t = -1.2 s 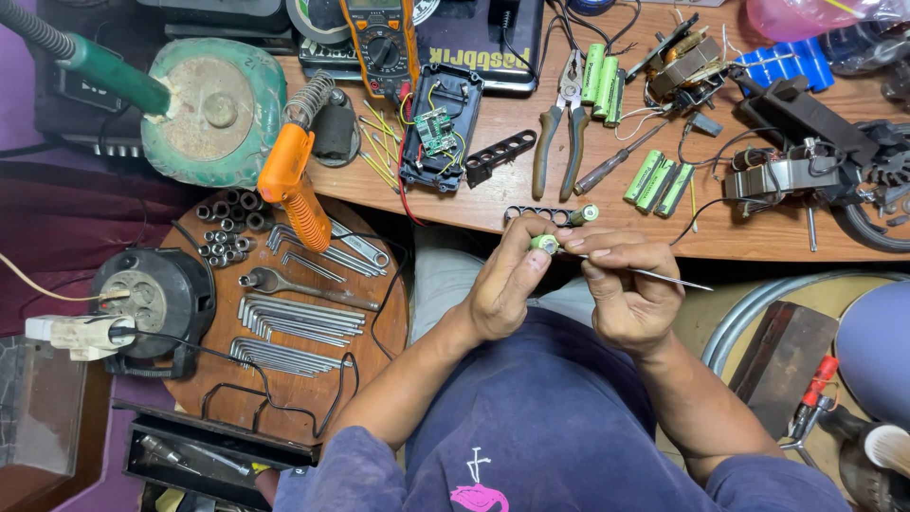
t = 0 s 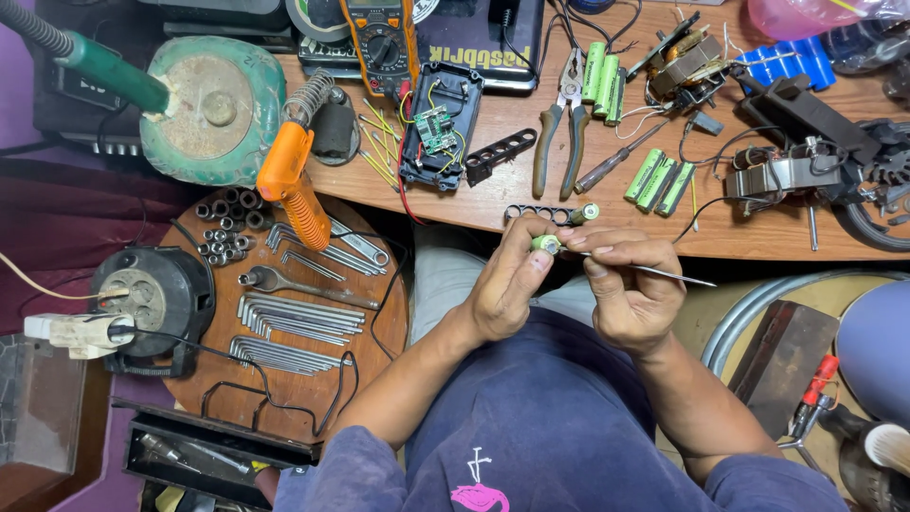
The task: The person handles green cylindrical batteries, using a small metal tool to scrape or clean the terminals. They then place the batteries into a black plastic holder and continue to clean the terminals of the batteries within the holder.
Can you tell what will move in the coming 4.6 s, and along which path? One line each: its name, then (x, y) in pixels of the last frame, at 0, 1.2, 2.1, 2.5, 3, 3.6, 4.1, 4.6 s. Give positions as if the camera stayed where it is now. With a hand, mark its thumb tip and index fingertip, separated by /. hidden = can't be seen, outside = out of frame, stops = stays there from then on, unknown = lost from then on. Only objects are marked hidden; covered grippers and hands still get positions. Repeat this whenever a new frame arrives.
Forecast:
green cylindrical battery: (546, 245) (549, 246) (557, 273) (551, 250) stops
thin metal file: (638, 267) (645, 268) (671, 304) (656, 276) (643, 275) stops
left hand: (541, 253)/(560, 235) (545, 256)/(565, 238) (552, 290)/(572, 258) (550, 265)/(571, 232) (550, 263)/(549, 231) (560, 264)/(549, 234) stops
right hand: (586, 256)/(596, 257) (587, 255)/(600, 259) (617, 297)/(631, 299) (602, 263)/(613, 267) (594, 265)/(604, 265) (590, 260)/(597, 263) (586, 262)/(596, 263) (591, 256)/(599, 259)

